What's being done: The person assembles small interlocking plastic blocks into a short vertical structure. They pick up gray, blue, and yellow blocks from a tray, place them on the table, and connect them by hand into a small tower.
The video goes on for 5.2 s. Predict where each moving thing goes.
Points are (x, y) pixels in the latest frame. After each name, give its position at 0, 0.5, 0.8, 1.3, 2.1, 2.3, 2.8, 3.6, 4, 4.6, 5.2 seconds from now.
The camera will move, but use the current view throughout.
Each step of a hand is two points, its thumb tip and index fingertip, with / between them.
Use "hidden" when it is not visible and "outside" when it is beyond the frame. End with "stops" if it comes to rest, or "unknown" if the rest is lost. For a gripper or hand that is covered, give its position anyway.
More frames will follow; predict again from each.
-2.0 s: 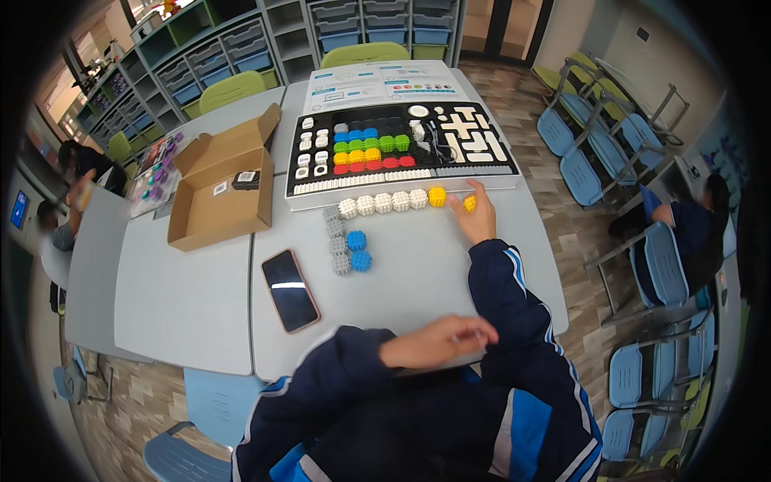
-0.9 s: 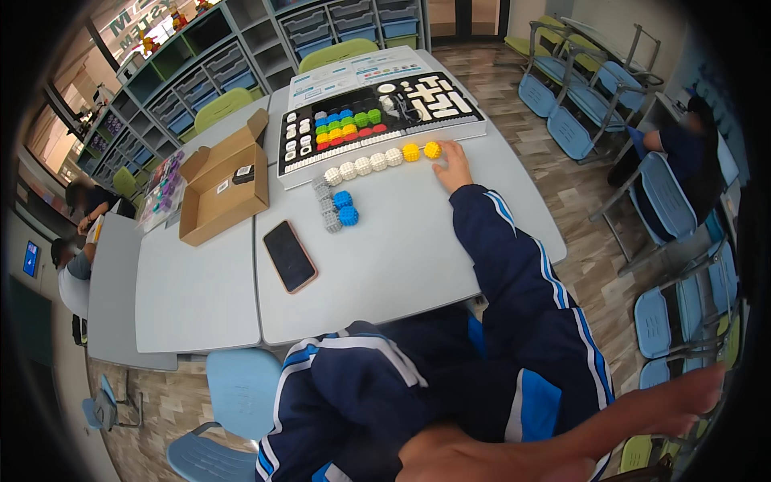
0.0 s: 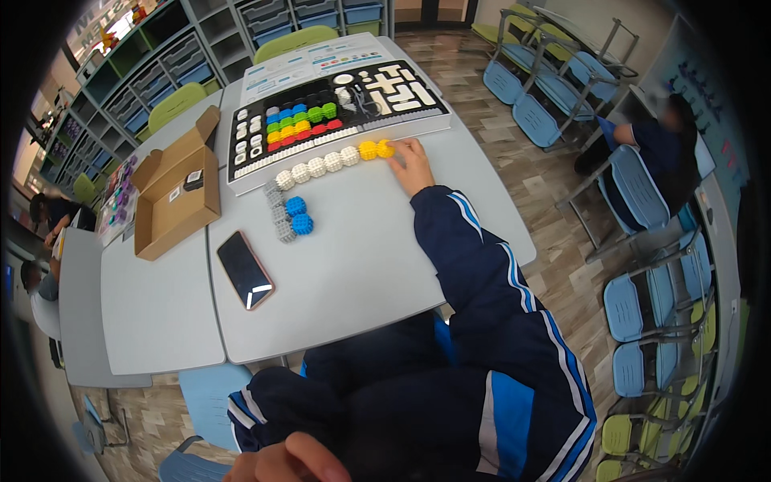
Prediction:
left hand: outside outside outside outside (340, 473)/(345, 469) (339, 464)/(322, 466) outside outside outside outside outside

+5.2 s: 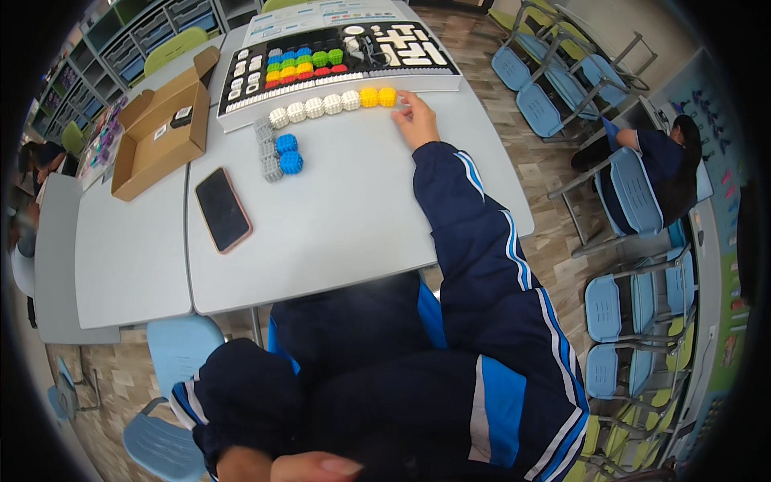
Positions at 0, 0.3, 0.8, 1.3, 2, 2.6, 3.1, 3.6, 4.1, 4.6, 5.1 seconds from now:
gray studded block: (272, 171) (272, 171) (272, 171) (272, 171) (272, 171) (272, 171) (272, 171) (272, 171) (280, 173) (337, 216) (340, 223)
right hand: (394, 116)/(398, 94) (394, 115)/(399, 93) (396, 117)/(400, 94) (395, 118)/(399, 95) (398, 118)/(402, 95) (414, 117)/(383, 110) (492, 201)/(444, 196) (551, 273)/(535, 276) (580, 227)/(576, 222) (379, 72)/(394, 67) (377, 76)/(389, 62)

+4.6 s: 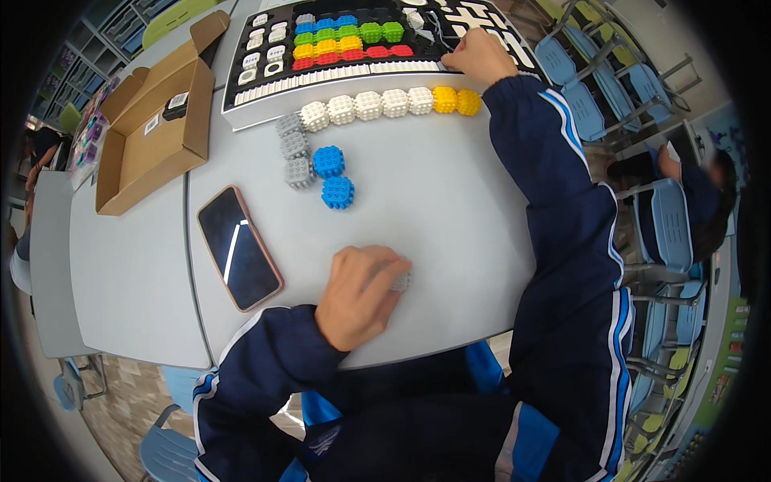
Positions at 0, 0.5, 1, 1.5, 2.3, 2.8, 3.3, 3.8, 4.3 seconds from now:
gray studded block: (399, 277) (402, 285) (403, 284) (413, 291) (413, 290) (410, 288) (406, 282) stops
flat gray connector plate: hidden hidden hidden hidden hidden (437, 189) (373, 237) stops
left hand: (391, 293)/(408, 264) (395, 301)/(411, 271) (400, 299)/(415, 270) (411, 307)/(429, 278) (411, 307)/(428, 277) (406, 306)/(423, 273) (456, 352)/(489, 334) (453, 375)/(470, 354) (432, 351)/(457, 338)
right hand: (445, 60)/(462, 57) (443, 66)/(458, 49) (443, 56)/(446, 37) (445, 63)/(460, 49) (447, 60)/(459, 45) (462, 51)/(473, 54) (447, 66)/(450, 63) (553, 87)/(575, 92) (443, 192)/(433, 179)

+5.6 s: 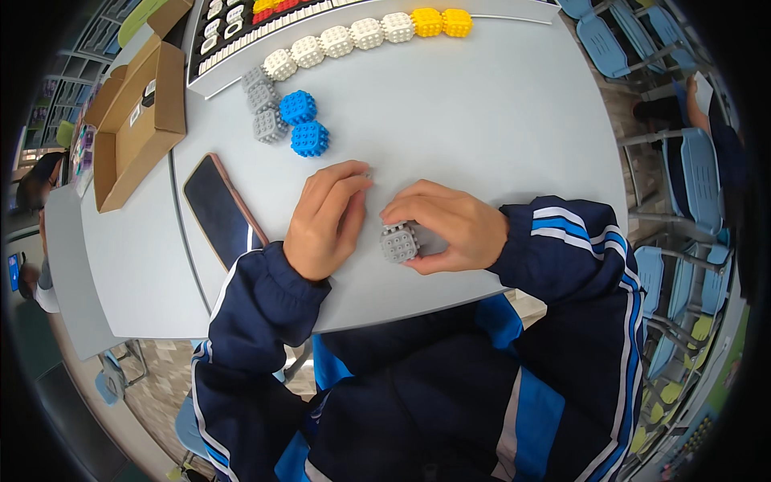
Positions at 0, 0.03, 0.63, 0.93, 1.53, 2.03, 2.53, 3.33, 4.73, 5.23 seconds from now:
gray studded block: (399, 243) (398, 242) (403, 224) (396, 226) (396, 233) (390, 215) (395, 227) (378, 183) (383, 201) (383, 201)
flat gray connector plate: (394, 227) (393, 225) (388, 203) (382, 202) (387, 207) (379, 193) (386, 205) (372, 164) (374, 181) (374, 181)
flat gray connector plate: (360, 181) (360, 181) (360, 181) (360, 181) (360, 181) (360, 181) (379, 162) (409, 133) (408, 139) (406, 143)
left hand: (356, 197)/(367, 182) (356, 196)/(367, 180) (345, 218)/(371, 188) (388, 256)/(371, 192) (382, 242)/(375, 214) (384, 235)/(370, 197) (387, 251)/(376, 200) (379, 225)/(362, 163) (363, 218)/(362, 177) (278, 156)/(270, 132)
right hand: (413, 259)/(388, 221) (413, 257)/(388, 220) (417, 242)/(384, 197) (413, 241)/(381, 195) (412, 245)/(404, 219) (409, 237)/(399, 208) (416, 247)/(389, 193) (421, 164)/(414, 132) (422, 159)/(409, 136) (421, 166)/(410, 145)

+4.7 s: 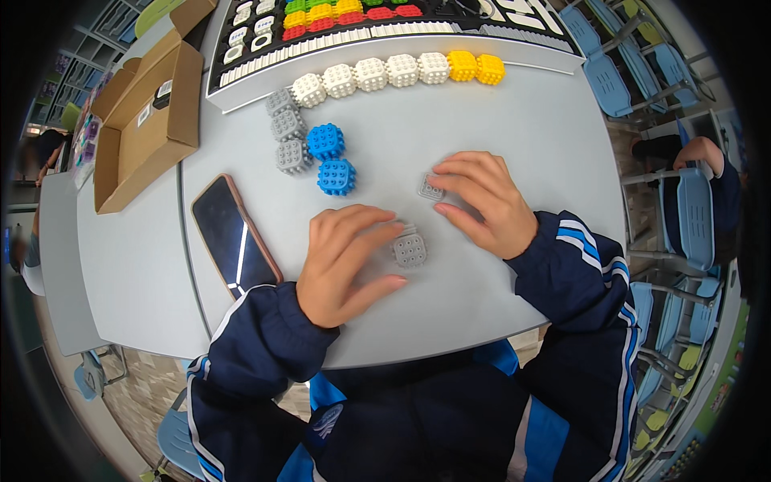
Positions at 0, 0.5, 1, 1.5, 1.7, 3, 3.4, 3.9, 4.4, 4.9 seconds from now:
gray studded block: (293, 155) (290, 159) (374, 191) (411, 181) (409, 181) (409, 202) (400, 194) (404, 192) (406, 192) (409, 195)
flat gray connector plate: (432, 187) (430, 190) (433, 189) (427, 178) (426, 178) (411, 179) (403, 170) (410, 167) stops
left hand: (384, 264)/(389, 225) (298, 189)/(293, 163) (368, 209)/(351, 170) (411, 195)/(398, 164) (412, 199)/(390, 165) (398, 204)/(396, 183) (381, 189)/(388, 175) (387, 187)/(396, 175) (388, 189)/(393, 174) (421, 230)/(398, 156)
right hand: (444, 208)/(435, 184) (442, 214)/(435, 193) (441, 206)/(437, 178) (439, 192)/(433, 165) (434, 196)/(428, 171) (415, 220)/(412, 168) (407, 206)/(404, 159) (409, 205)/(407, 157) (412, 208)/(405, 157) (418, 213)/(408, 156)

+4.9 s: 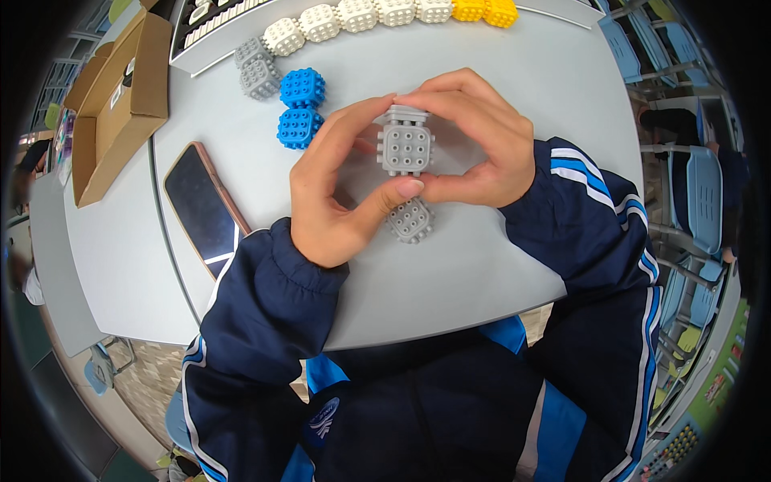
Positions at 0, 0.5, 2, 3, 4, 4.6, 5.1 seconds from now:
gray studded block: (411, 222) (411, 222) (421, 219) (442, 184) (434, 191) stops
gray studded block: (405, 148) (410, 167) (374, 215) (372, 205) (378, 204) stops
flat gray connector plate: hidden hidden (407, 199) (436, 162) (429, 169) stops
flat gray connector plate: (406, 116) (400, 134) (374, 191) (371, 182) stops
left hand: (421, 190)/(390, 102) (425, 215)/(385, 124) (390, 255)/(360, 184) (385, 232)/(366, 177) (392, 241)/(356, 169) (278, 95)/(250, 66) (268, 97)/(248, 69)
right hand: (416, 169)/(401, 101) (416, 189)/(393, 117) (433, 236)/(414, 190) (449, 206)/(433, 157) (476, 161)/(487, 126) outside outside

